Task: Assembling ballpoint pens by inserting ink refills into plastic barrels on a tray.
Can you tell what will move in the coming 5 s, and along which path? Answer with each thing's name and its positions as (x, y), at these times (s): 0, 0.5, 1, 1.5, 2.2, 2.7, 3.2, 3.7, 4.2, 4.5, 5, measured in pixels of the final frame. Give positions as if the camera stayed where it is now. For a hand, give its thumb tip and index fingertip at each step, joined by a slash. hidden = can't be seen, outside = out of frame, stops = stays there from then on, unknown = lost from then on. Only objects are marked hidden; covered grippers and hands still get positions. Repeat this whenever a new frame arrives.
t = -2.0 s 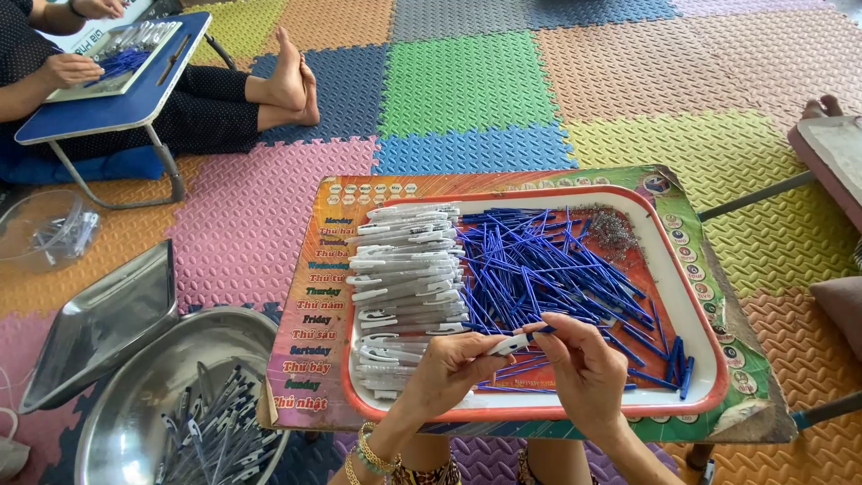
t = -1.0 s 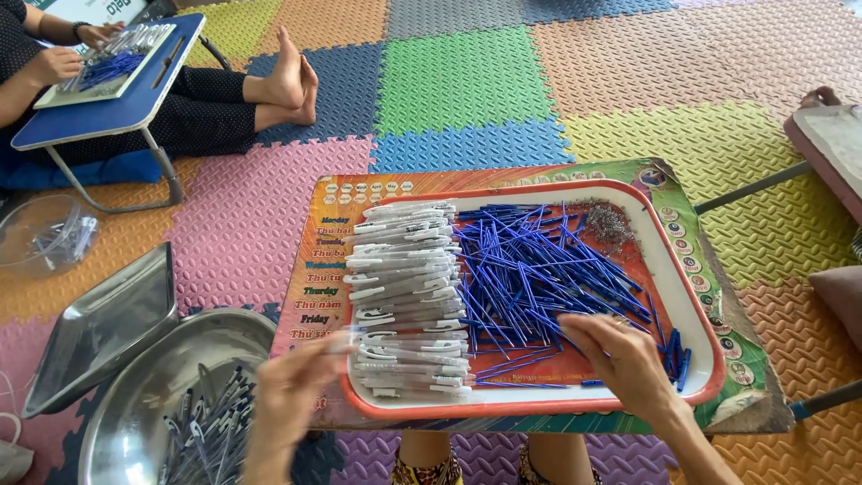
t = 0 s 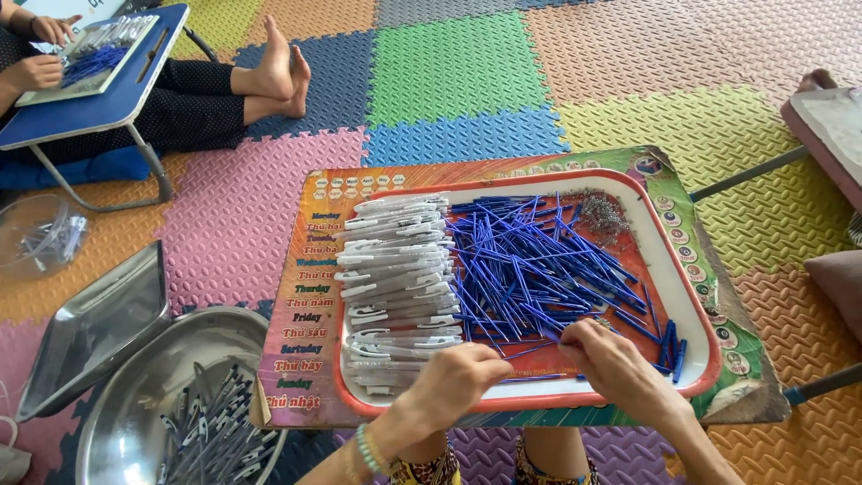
thin blue ink refill: (541, 346) (600, 351) (586, 355) (584, 349) (550, 324) (547, 320) hidden hidden hidden hidden hidden
white pen barrel: hidden hidden hidden hidden (469, 337) (481, 345) (482, 340) (477, 339) (485, 346) (492, 347) (501, 357)
left hand: (496, 375)/(510, 370) (513, 361)/(514, 359) (521, 367)/(523, 360) (430, 325)/(433, 310) (477, 340)/(480, 325) (498, 370)/(507, 330) (495, 356)/(505, 326) (489, 355)/(498, 323) (500, 363)/(506, 333) (504, 366)/(510, 336) (515, 373)/(525, 338)
right hand: (568, 349)/(570, 343) (581, 362)/(582, 353) (570, 365)/(570, 356) (563, 361)/(566, 353) (526, 336)/(533, 326) (528, 337)/(521, 325) (553, 341)/(553, 318) (580, 344)/(580, 332) (588, 353)/(581, 337) (584, 360)/(573, 333) (573, 342)/(581, 311)

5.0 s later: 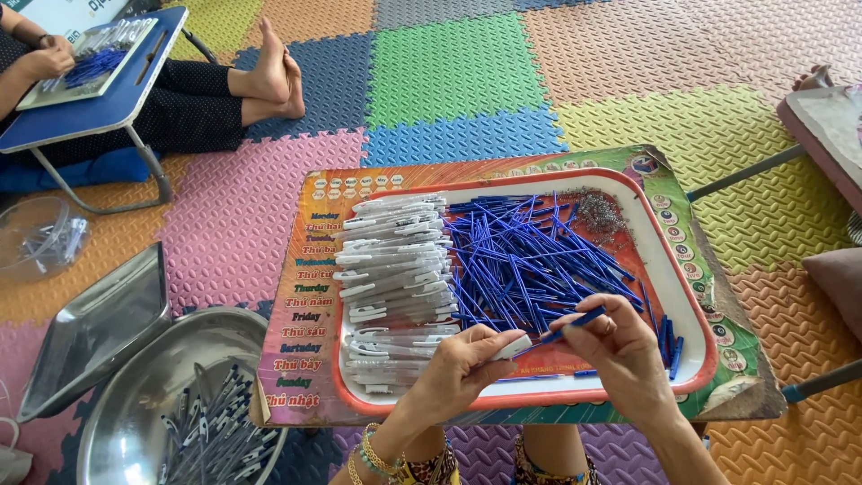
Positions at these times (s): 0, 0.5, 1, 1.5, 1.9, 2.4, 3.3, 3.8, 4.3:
white pen barrel: (500, 354) (497, 355) (498, 355) (499, 356) (494, 352) (489, 350) (323, 346) hidden hidden
blue pen plunger: (572, 326) (560, 330) (556, 335) (546, 338) (540, 334) (523, 335) hidden hidden hidden
left hand: (514, 370)/(524, 335) (510, 373)/(518, 342) (510, 373)/(517, 345) (510, 374)/(517, 346) (508, 371)/(514, 341) (504, 369)/(507, 338) (330, 365)/(328, 333) (239, 398)/(207, 370) (483, 334)/(490, 309)
right hand: (572, 339)/(579, 309) (562, 341)/(561, 320) (554, 343)/(547, 323) (531, 350)/(530, 335) (546, 351)/(556, 319) (534, 360)/(530, 329) (592, 353)/(582, 331) (538, 381)/(528, 362) (613, 353)/(608, 342)

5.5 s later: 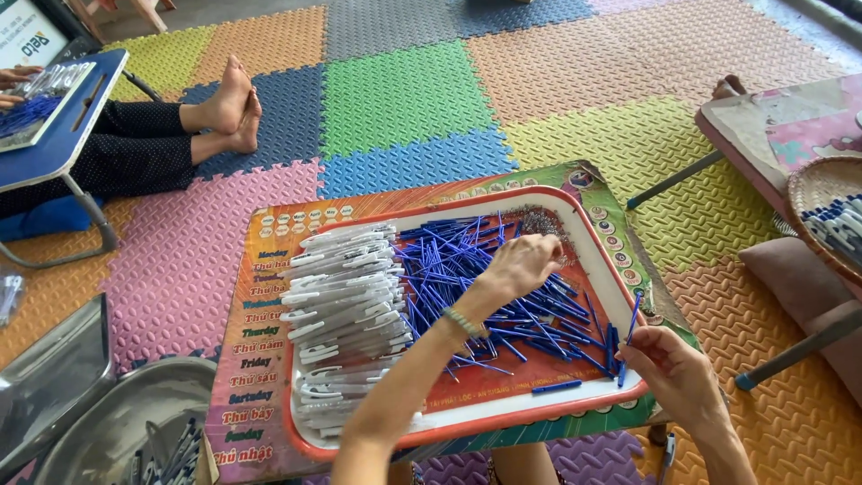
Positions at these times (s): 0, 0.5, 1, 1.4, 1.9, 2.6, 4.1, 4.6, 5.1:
thin blue ink refill: (632, 323) (543, 346) (530, 354) (533, 354) (536, 357) (527, 358) (471, 345) (472, 352) hidden
white pen barrel: hidden hidden hidden hidden hidden hidden (421, 345) (432, 363) (434, 364)
left hand: (552, 266)/(554, 252) (459, 375)/(468, 354) (462, 376)/(463, 360) (468, 369)/(464, 366) (475, 370)/(475, 367) (477, 373)/(479, 365) (414, 354)/(416, 331) (438, 372)/(440, 352) (438, 377)/(445, 349)
right hand: (627, 359)/(628, 341) (533, 375)/(530, 364) (507, 376)/(506, 364) (512, 375)/(513, 358) (511, 376)/(514, 361) (510, 373)/(512, 360) (470, 349)/(472, 332) (465, 368)/(455, 326) (511, 355)/(509, 333)

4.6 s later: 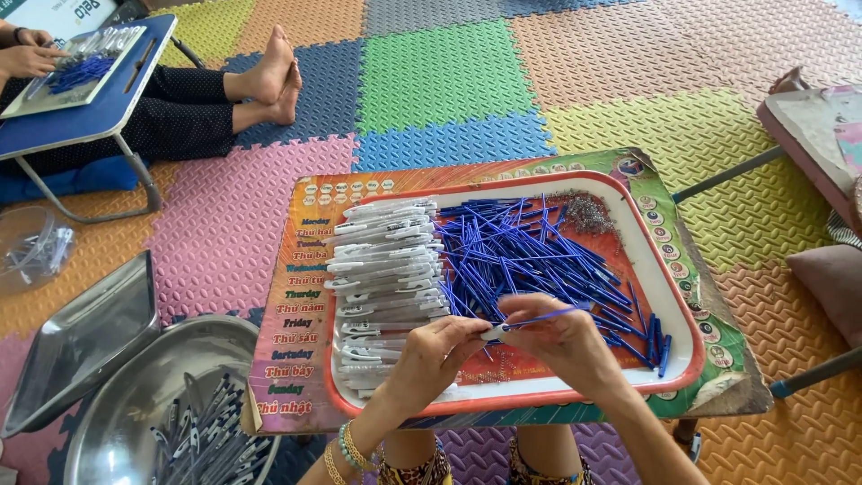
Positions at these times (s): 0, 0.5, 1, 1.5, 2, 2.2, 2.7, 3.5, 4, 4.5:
white pen barrel: (478, 335) (480, 337) (489, 348) (487, 346) (487, 346) (489, 344) (493, 345) (494, 341) (495, 344) (486, 343)
blue pen plunger: hidden hidden (578, 310) (555, 315) (546, 321) (545, 321) (543, 324) (528, 326) (530, 333) (518, 330)
left hand: (483, 345)/(487, 326) (483, 350)/(492, 323) (492, 355)/(505, 330) (497, 365)/(508, 331) (498, 364)/(508, 332) (498, 364)/(508, 331) (502, 363)/(514, 332) (505, 359)/(513, 327) (504, 364)/(514, 335) (494, 365)/(502, 332)
right hand: (508, 344)/(500, 302) (547, 338)/(546, 316) (575, 316)/(566, 311) (557, 324)/(557, 305) (549, 326)/(545, 310) (546, 328)/(536, 307) (538, 331)/(539, 322) (531, 337)/(527, 317) (531, 337)/(528, 323) (521, 348)/(514, 317)

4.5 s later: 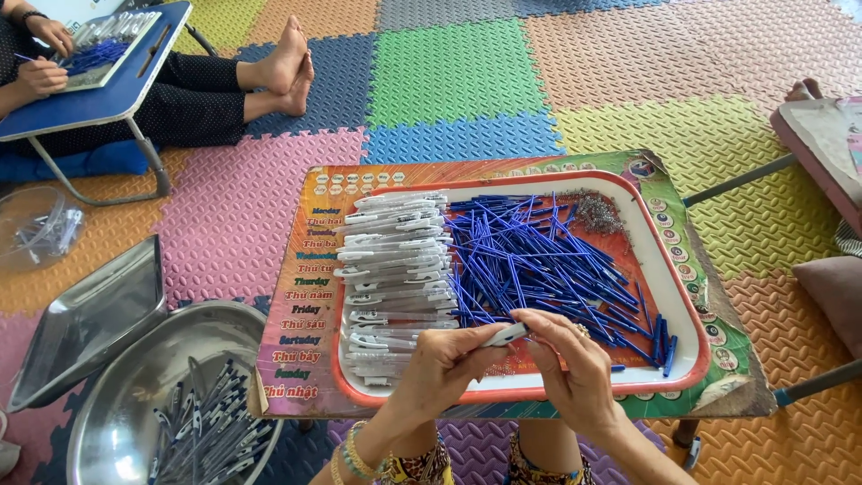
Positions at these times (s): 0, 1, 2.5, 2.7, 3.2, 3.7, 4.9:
thin blue ink refill: hidden (586, 331) (584, 350) (583, 348) (577, 338) (566, 338) hidden
white pen barrel: hidden hidden hidden (406, 284) (411, 285) (439, 300) (495, 336)
left hand: (502, 362)/(510, 329) (517, 350)/(518, 347) (430, 298)/(431, 277) (426, 304)/(429, 286) (382, 271)/(367, 249) (396, 283)/(385, 267) (498, 361)/(507, 333)
right hand: (529, 346)/(523, 315) (560, 355)/(564, 340) (552, 359)/(553, 353) (549, 356)/(550, 349) (538, 343)/(545, 332) (535, 342)/(543, 330) (586, 359)/(578, 334)

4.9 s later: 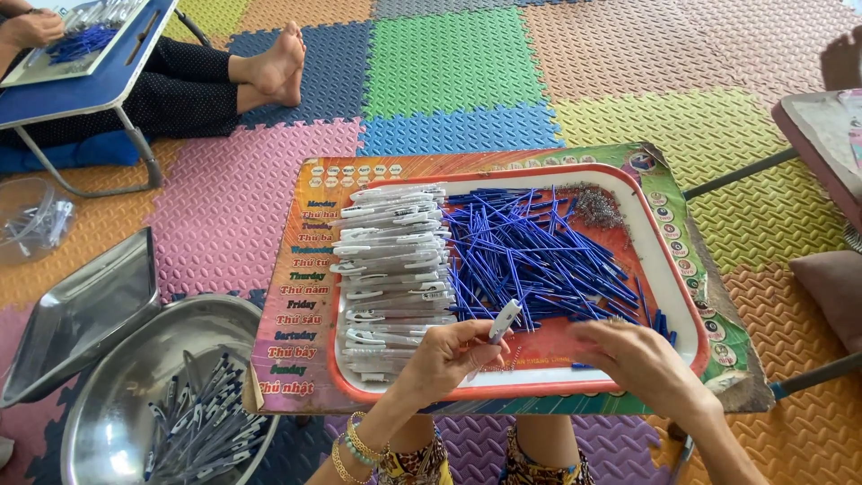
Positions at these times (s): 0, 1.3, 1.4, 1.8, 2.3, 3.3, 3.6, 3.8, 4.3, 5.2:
white pen barrel: (493, 333) (494, 349) (493, 349) (494, 350) (495, 352) (215, 355) hidden hidden hidden hidden
blue pen plunger: (587, 365) (570, 328) (569, 329) (562, 330) (556, 335) (230, 327) hidden hidden hidden hidden
thin blue ink refill: (642, 302) (642, 302) (642, 302) (642, 302) (642, 302) (642, 302) (646, 306) (647, 306) (621, 308) (568, 350)
left hand: (496, 358)/(506, 330) (497, 366)/(509, 334) (497, 365)/(509, 335) (497, 369)/(508, 342) (497, 372)/(508, 341) (222, 372)/(208, 355) (204, 398)/(168, 382) (237, 358)/(216, 335) (520, 366)/(514, 355) (511, 343)/(519, 336)
right hand: (585, 357)/(577, 331) (592, 337)/(589, 320) (589, 337)/(588, 319) (571, 338)/(566, 315) (555, 344)/(555, 329) (637, 337)/(640, 317) (645, 315)/(655, 301) (647, 306)/(656, 293) (616, 322)/(616, 308) (585, 366)/(567, 348)

